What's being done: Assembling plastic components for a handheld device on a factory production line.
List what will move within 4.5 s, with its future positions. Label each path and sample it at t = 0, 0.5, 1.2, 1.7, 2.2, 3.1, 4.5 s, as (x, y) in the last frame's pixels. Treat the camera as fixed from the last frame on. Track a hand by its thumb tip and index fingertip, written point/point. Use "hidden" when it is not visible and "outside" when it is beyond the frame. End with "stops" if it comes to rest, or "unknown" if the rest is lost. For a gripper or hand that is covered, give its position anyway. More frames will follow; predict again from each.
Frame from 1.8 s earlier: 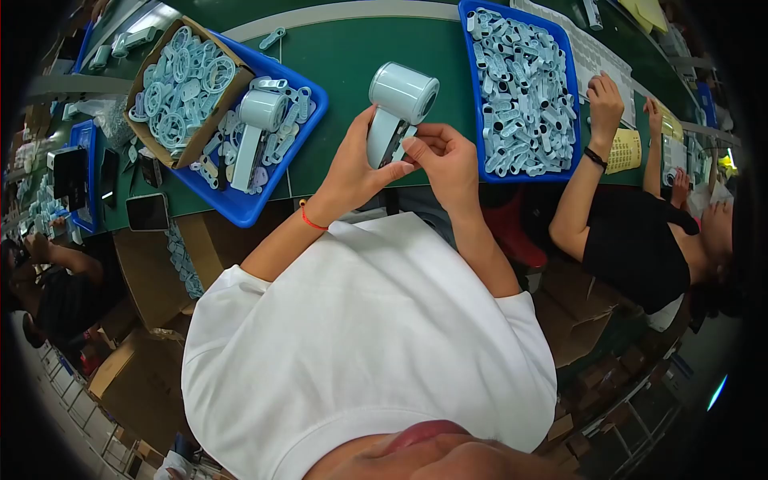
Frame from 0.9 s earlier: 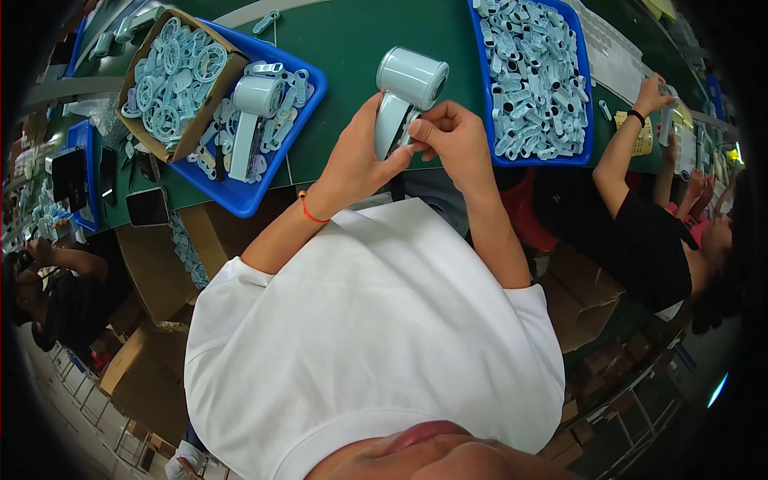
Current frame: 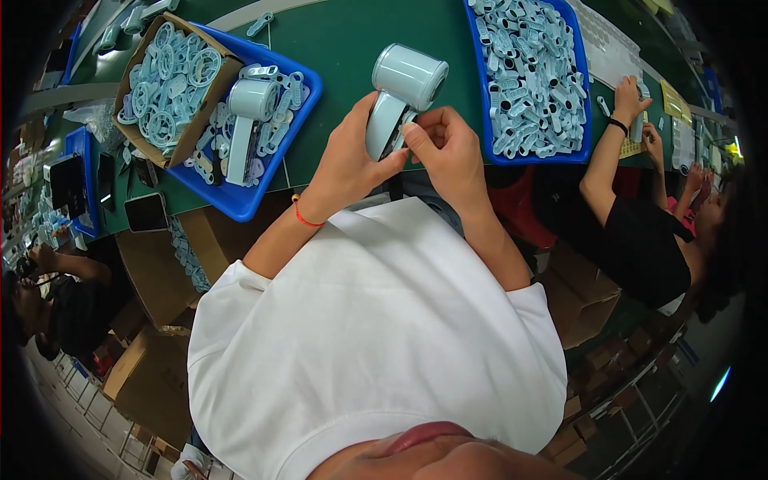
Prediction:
light blue handheld fan: (398, 98) (410, 99) (410, 98) (436, 112) (374, 118) (373, 128) (363, 128)
left hand: (402, 150)/(385, 95) (411, 160)/(391, 91) (413, 156)/(401, 109) (412, 161)/(405, 90) (411, 207)/(432, 210) (373, 149)/(382, 114) (356, 72)/(363, 55)
right hand: (404, 126)/(414, 128) (411, 123)/(422, 129) (423, 120)/(410, 110) (403, 137)/(409, 97) (396, 121)/(390, 96) (390, 150)/(391, 116) (396, 149)/(392, 110)

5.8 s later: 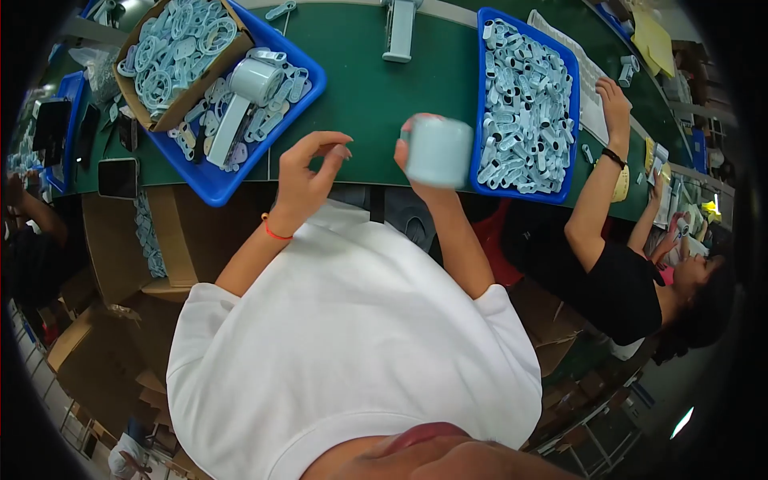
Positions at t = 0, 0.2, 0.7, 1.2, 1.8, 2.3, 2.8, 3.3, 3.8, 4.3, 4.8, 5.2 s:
light blue handheld fan: (437, 151) (422, 117) (414, 128) (384, 128) (388, 137) (390, 139) (387, 136) (390, 135) (391, 117) (407, 112) (395, 129) (388, 129)
small light blue oval button cover: hidden (419, 141) hidden hidden hidden hidden hidden hidden (397, 142) (398, 138) hidden hidden
left hand: (339, 150)/(345, 140) (379, 164)/(370, 115) (389, 181)/(388, 116) (377, 188)/(379, 165) (384, 156)/(398, 130) (384, 157)/(398, 129) (386, 155)/(398, 130) (387, 150)/(401, 122) (408, 148)/(405, 113) (407, 161)/(403, 105) (366, 149)/(382, 114) (371, 146)/(382, 114)
right hand: (401, 135)/(409, 127) (391, 144)/(405, 110) (401, 161)/(401, 122) (405, 162)/(418, 115) (398, 160)/(411, 132) (400, 161)/(411, 132) (400, 156)/(411, 132) (402, 161)/(412, 127) (397, 162)/(420, 120) (383, 178)/(410, 130) (394, 155)/(400, 112) (392, 147)/(388, 114)

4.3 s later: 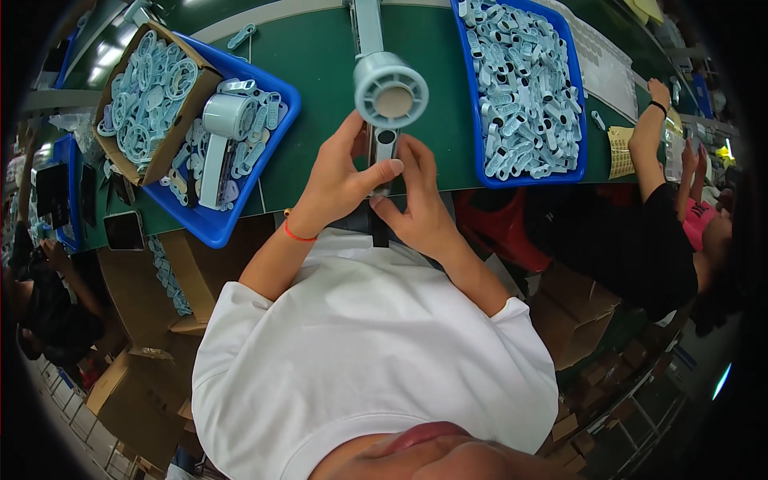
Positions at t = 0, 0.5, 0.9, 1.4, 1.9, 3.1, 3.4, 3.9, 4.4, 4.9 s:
light blue handheld fan: (388, 118) (380, 137) (374, 139) (368, 121) (276, 19) (307, 46) (307, 46) (307, 46) hidden hidden
light blue handheld fan: hidden hidden hidden hidden hidden hidden (276, 113) (352, 143) (371, 139) (377, 136)
small light blue oval button cover: hidden hidden hidden hidden hidden hidden (428, 125) (432, 150) (387, 168) (389, 165)
left hand: (399, 170)/(384, 109) (358, 163)/(365, 123) (362, 159)/(364, 124) (361, 160)/(350, 122) (291, 48)/(291, 9) outside (324, 169)/(318, 106) (375, 197)/(346, 135) (397, 202)/(349, 130) (393, 192)/(347, 129)
right hand: (379, 193)/(397, 135) (389, 163)/(383, 117) (384, 155)/(371, 122) (385, 144)/(371, 112) (407, 131)/(398, 111) (507, 73)/(502, 45) (443, 124)/(440, 112) (440, 158)/(429, 136) (386, 173)/(391, 149) (389, 169)/(396, 152)

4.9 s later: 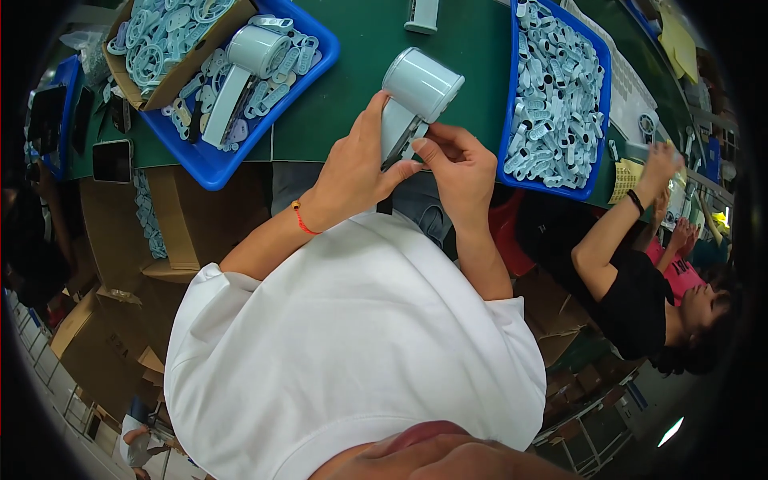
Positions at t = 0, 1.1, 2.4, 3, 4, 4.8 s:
light blue handheld fan: (410, 106) (415, 119) (465, 136) (473, 116) (395, 122) (399, 122)
light blue handheld fan: hidden hidden hidden outside (359, 37) (359, 37)
small light blue oval button cover: (415, 138) hidden hidden (494, 145) hidden hidden
left hand: (413, 165)/(382, 91) (408, 165)/(408, 105) outside (381, 32)/(377, 1) (398, 145)/(420, 109) (403, 144)/(417, 112)
right hand: (415, 141)/(424, 126) (400, 155)/(407, 112) (425, 124)/(442, 110) (501, 179)/(440, 94) (415, 151)/(430, 114) (420, 148)/(432, 118)

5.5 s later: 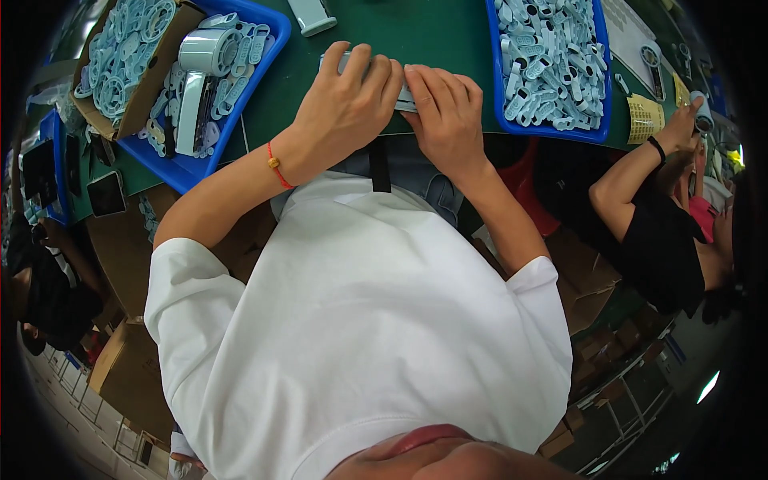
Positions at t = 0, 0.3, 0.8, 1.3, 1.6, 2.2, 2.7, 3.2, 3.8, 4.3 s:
light blue handheld fan: (378, 82) (382, 84) (383, 85) (383, 63) (374, 33) outside outside hidden hidden hidden
light blue handheld fan: hidden hidden hidden hidden hidden outside outside (294, 22) (348, 64) (376, 63)
small light blue oval button cover: hidden hidden hidden (404, 80) (388, 61) hidden hidden hidden hidden hidden
small light blue oval button cover: hidden hidden hidden hidden hidden hidden hidden (427, 93) (432, 84) (400, 93)
left hand: (381, 92)/(386, 67) (385, 96)/(389, 69) (389, 103)/(392, 68) (376, 84)/(330, 24) (401, 87)/(373, 35) outside outside (309, 40)/(324, 14) (341, 76)/(363, 60) (394, 115)/(370, 57)
right hand: (408, 107)/(406, 73) (410, 107)/(410, 71) (406, 105)/(413, 72) (413, 104)/(415, 71) (385, 119)/(393, 57) (510, 58)/(515, 35) (544, 47)/(539, 30) (426, 99)/(422, 67) (426, 96)/(423, 68) (397, 100)/(400, 83)

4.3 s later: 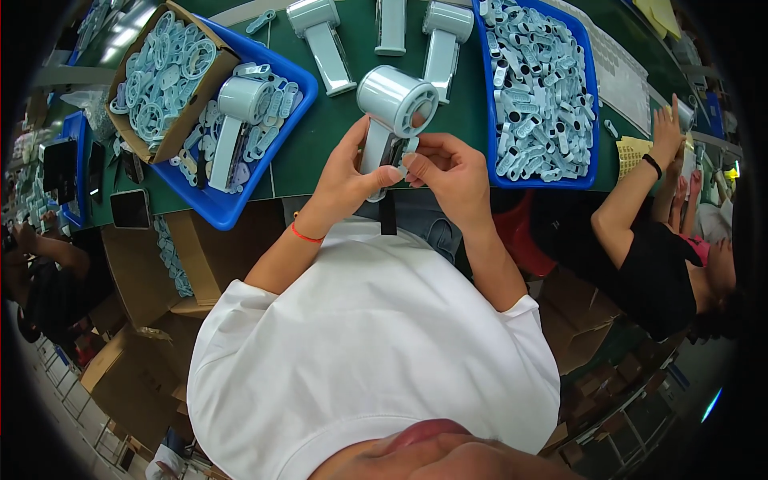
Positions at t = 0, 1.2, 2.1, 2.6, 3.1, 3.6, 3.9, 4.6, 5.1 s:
light blue handheld fan: (389, 124) (393, 128) (385, 142) (387, 143) (385, 72) outside outside hidden hidden
light blue handheld fan: hidden hidden hidden hidden hidden outside outside (296, 116) (362, 133)
small light blue oval button cover: (408, 152) (399, 151) hidden hidden (380, 100) hidden hidden hidden hidden
left hand: (402, 173)/(384, 117) (400, 177)/(390, 132) (386, 167)/(404, 134) (389, 166)/(404, 137) (423, 111)/(396, 67) outside outside (313, 145)/(308, 118) (376, 163)/(369, 141)
right hand: (405, 159)/(408, 143) (395, 150)/(400, 142) (407, 176)/(412, 135) (404, 168)/(413, 136) (416, 165)/(441, 108) (502, 122)/(508, 100) (507, 129)/(509, 117) (535, 92)/(536, 78) (547, 85)/(555, 75)

